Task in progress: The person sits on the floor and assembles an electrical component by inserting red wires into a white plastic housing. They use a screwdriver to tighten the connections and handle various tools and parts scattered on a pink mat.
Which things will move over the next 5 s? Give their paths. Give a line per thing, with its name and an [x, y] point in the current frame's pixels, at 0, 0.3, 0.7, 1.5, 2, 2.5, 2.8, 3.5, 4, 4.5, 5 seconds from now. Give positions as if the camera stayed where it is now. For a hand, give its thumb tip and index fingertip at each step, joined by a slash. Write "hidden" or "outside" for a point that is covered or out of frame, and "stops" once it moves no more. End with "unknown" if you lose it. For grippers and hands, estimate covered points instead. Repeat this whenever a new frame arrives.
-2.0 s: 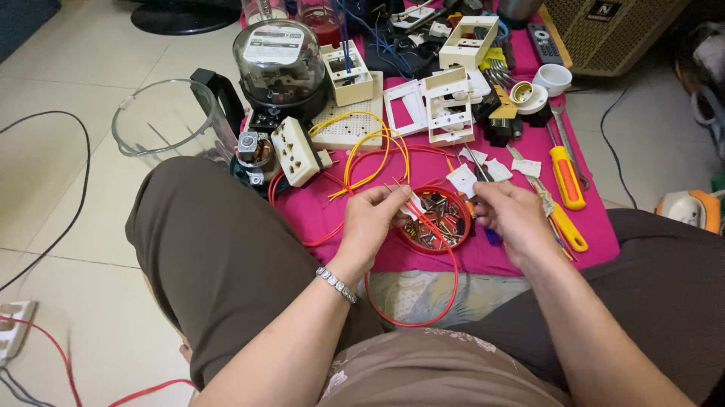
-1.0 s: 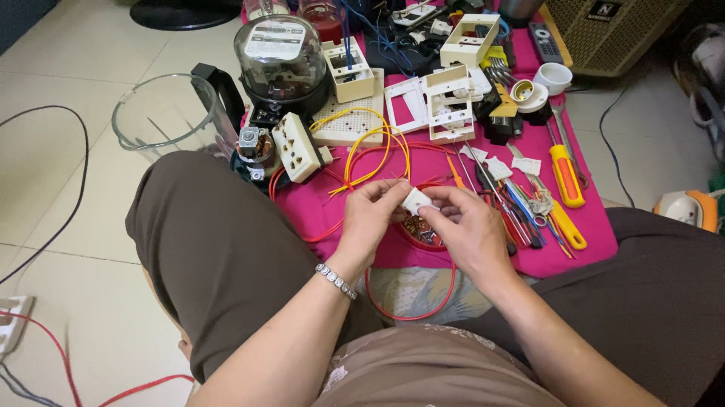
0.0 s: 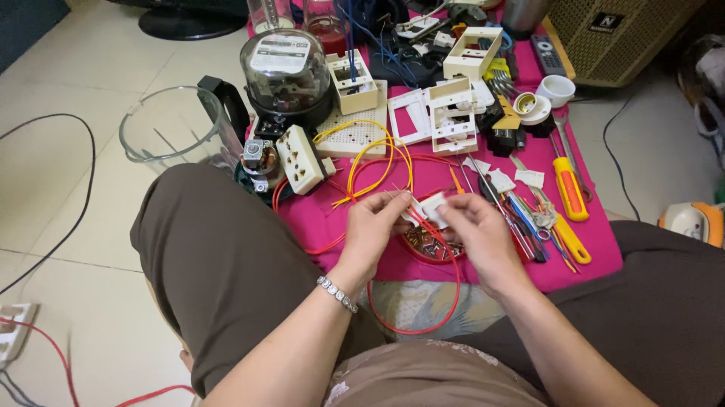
white plug body with red wires: [415, 213] [416, 215] [413, 214] [414, 214] [416, 201] [412, 201] [403, 195] [410, 196] [410, 198] [413, 201] [418, 204]
white plug cover: [434, 208] [434, 202] [425, 235] [424, 237] [428, 232] [422, 234] [440, 201] [418, 203] [420, 202] [421, 204] [426, 205]
left hand: [407, 196]/[405, 196] [412, 199]/[410, 199] [410, 196]/[410, 197] [411, 198]/[411, 201] [422, 205]/[416, 199] [421, 204]/[417, 205] [412, 200]/[408, 199] [413, 207]/[411, 195] [414, 209]/[411, 196] [414, 213]/[412, 199] [418, 222]/[419, 203]
right hand: [441, 208]/[443, 201] [445, 212]/[431, 206] [420, 222]/[414, 228] [419, 225]/[413, 228] [425, 218]/[419, 222] [418, 220]/[413, 225] [442, 215]/[435, 201] [421, 214]/[427, 183] [423, 211]/[430, 183] stops

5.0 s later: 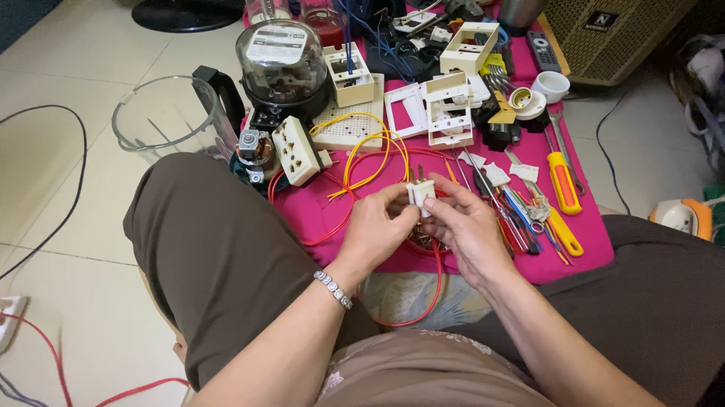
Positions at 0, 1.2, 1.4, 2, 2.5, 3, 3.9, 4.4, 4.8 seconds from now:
white plug body with red wires: [416, 194] [416, 189] [415, 190] [411, 193] [410, 193] [409, 195] [397, 191] stops
left hand: [416, 212]/[417, 194] [420, 205]/[416, 193] [419, 205]/[414, 196] [420, 201]/[413, 197] [416, 202]/[410, 200] [409, 191]/[409, 198] [390, 182]/[394, 196] [387, 181]/[390, 197] [395, 180]/[399, 193]
right hand: [424, 202]/[432, 177] [429, 200]/[431, 184] [427, 201]/[430, 186] [424, 206]/[425, 191] [423, 207]/[427, 192] [421, 197]/[420, 190] [408, 208]/[414, 192] [409, 209]/[408, 202] [416, 209]/[413, 199]

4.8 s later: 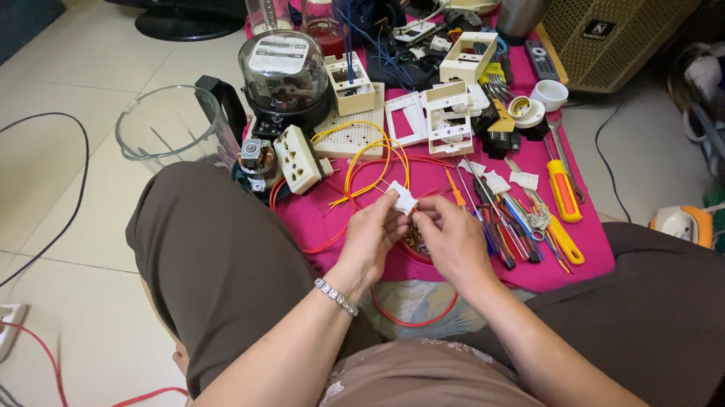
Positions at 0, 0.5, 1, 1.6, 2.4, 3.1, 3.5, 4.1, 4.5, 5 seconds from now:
white plug body with red wires: [401, 198] [406, 201] [414, 195] [410, 200] [410, 198] [410, 205] [411, 210] [411, 212] [416, 210] [420, 201]
left hand: [396, 190]/[400, 203] [401, 194]/[405, 204] [422, 207]/[416, 195] [425, 215]/[412, 197] [424, 210]/[413, 198] [421, 201]/[416, 201] [402, 190]/[408, 190] [397, 188]/[406, 195] [407, 195]/[409, 201] [423, 212]/[417, 206]
right hand: [418, 219]/[415, 208] [421, 220]/[416, 211] [426, 212]/[420, 208] [424, 219]/[418, 212] [419, 221]/[412, 218] [420, 217]/[413, 228] [419, 223]/[413, 227] [420, 223]/[413, 232] [422, 219]/[417, 231] [428, 212]/[419, 222]

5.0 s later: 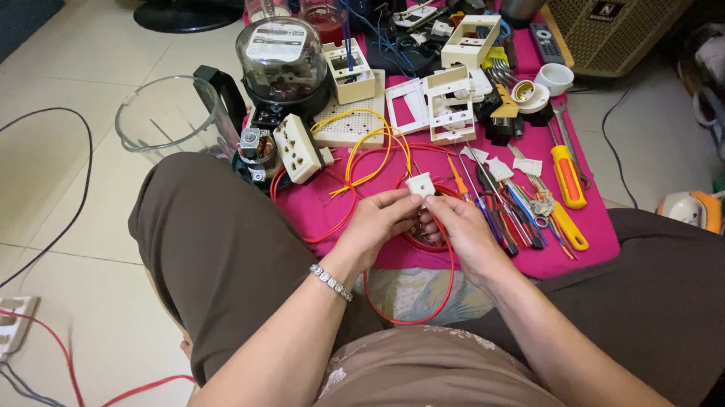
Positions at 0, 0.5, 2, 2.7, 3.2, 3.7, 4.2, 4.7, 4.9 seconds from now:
white plug body with red wires: [420, 187] [409, 186] [418, 184] [395, 185] stops
white plug cover: [420, 187] [409, 186] [418, 182] [395, 185] stops
left hand: [423, 198]/[417, 192] [408, 190]/[412, 186] [417, 202]/[412, 181] [396, 194]/[393, 191] [401, 195]/[397, 191] stops
right hand: [428, 198]/[419, 209] [435, 194]/[427, 197] [446, 178]/[439, 181] [468, 215]/[460, 205] [460, 224]/[452, 217] [445, 229]/[445, 224] [447, 221]/[448, 220] [418, 195]/[412, 183] [412, 197]/[409, 187]

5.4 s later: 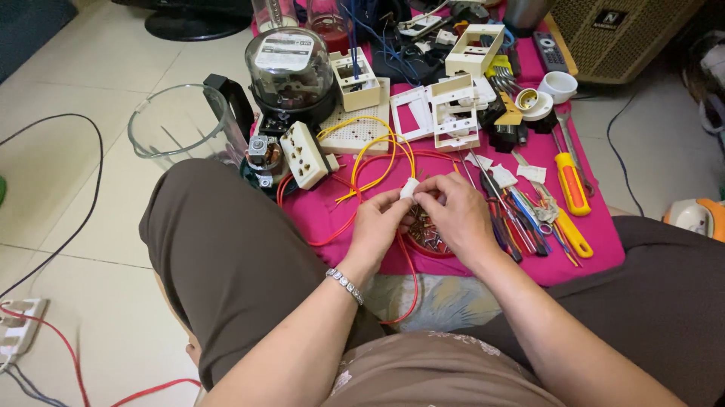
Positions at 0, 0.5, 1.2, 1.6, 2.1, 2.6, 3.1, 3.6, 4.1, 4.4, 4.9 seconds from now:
long screwdriver with red handle: [506, 208] [506, 208] [506, 208] [506, 204] [507, 205] [509, 213] [524, 218] [486, 234] [482, 235] stops
left hand: [411, 202]/[407, 193] [418, 205]/[407, 194] [405, 199]/[395, 190] [407, 198]/[396, 190] [407, 196]/[395, 187] [404, 196]/[393, 189] [401, 197]/[395, 185] stops
right hand: [419, 201]/[419, 191] [422, 200]/[440, 184] [498, 225]/[503, 221] [506, 229]/[517, 219] [517, 242]/[525, 235] [516, 246]/[521, 240] [535, 240]/[535, 234] [504, 267]/[501, 244] [505, 270]/[494, 248] [502, 262]/[488, 248] [490, 275]/[499, 249]

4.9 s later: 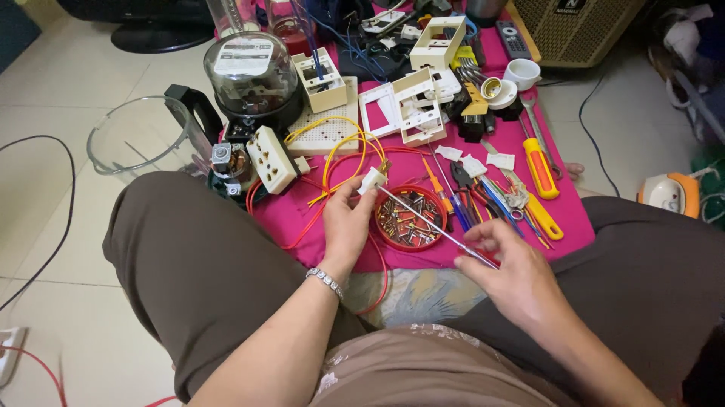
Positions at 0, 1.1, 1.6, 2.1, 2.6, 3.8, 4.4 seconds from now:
right hand: [460, 266]/[468, 240] [462, 266]/[473, 238] [459, 247]/[474, 228] [458, 247]/[468, 232] [475, 240]/[466, 241] [456, 261]/[459, 234] [463, 245]/[445, 241]

